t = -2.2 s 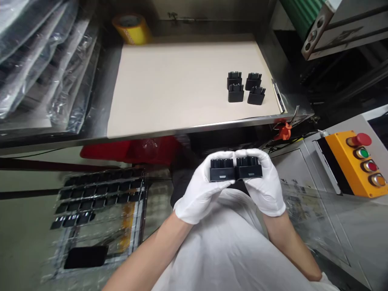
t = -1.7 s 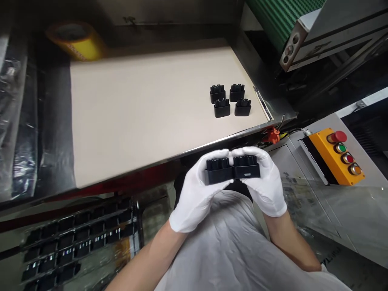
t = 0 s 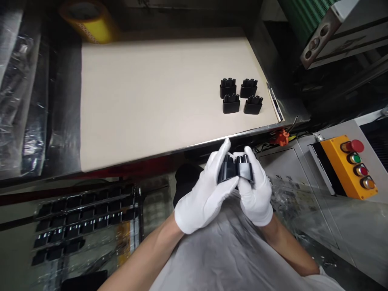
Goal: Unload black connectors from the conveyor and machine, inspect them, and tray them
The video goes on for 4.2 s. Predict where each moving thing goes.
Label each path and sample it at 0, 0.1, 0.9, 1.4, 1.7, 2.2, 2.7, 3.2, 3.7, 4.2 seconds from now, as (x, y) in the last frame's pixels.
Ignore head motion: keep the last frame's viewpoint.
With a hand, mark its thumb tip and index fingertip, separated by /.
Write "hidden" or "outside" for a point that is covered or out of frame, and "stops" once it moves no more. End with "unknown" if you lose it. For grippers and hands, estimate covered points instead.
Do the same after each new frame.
black plastic connector: (227, 169) (228, 170) (219, 173) (216, 169) (203, 171) (192, 162) (188, 185) (192, 195) (194, 193) (171, 156)
black plastic connector: (244, 168) (246, 169) (249, 174) (234, 172) (221, 172) (233, 160) (226, 178) (231, 192) (214, 207) (222, 181)
left hand: (234, 181)/(230, 142) (233, 182)/(232, 145) (239, 185)/(209, 137) (220, 167)/(212, 146) (205, 168)/(196, 158) (186, 152)/(202, 151) (207, 191)/(204, 172) (206, 194)/(208, 181) (196, 188)/(206, 176) (182, 159)/(181, 147)
right hand: (238, 175)/(249, 147) (240, 177)/(249, 150) (237, 175)/(262, 143) (228, 177)/(233, 153) (216, 179)/(220, 164) (233, 151)/(221, 148) (212, 186)/(213, 171) (218, 205)/(217, 192) (214, 199)/(194, 194) (225, 183)/(212, 169)

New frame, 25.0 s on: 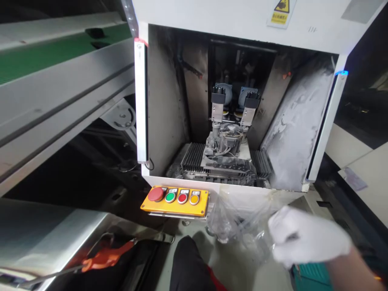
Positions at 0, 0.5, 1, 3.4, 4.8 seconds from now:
black plastic connector: (252, 100) (251, 96) (250, 92) hidden hidden
right hand: (265, 256)/(282, 271) (239, 99)/(244, 100) (238, 99)/(242, 103) unknown

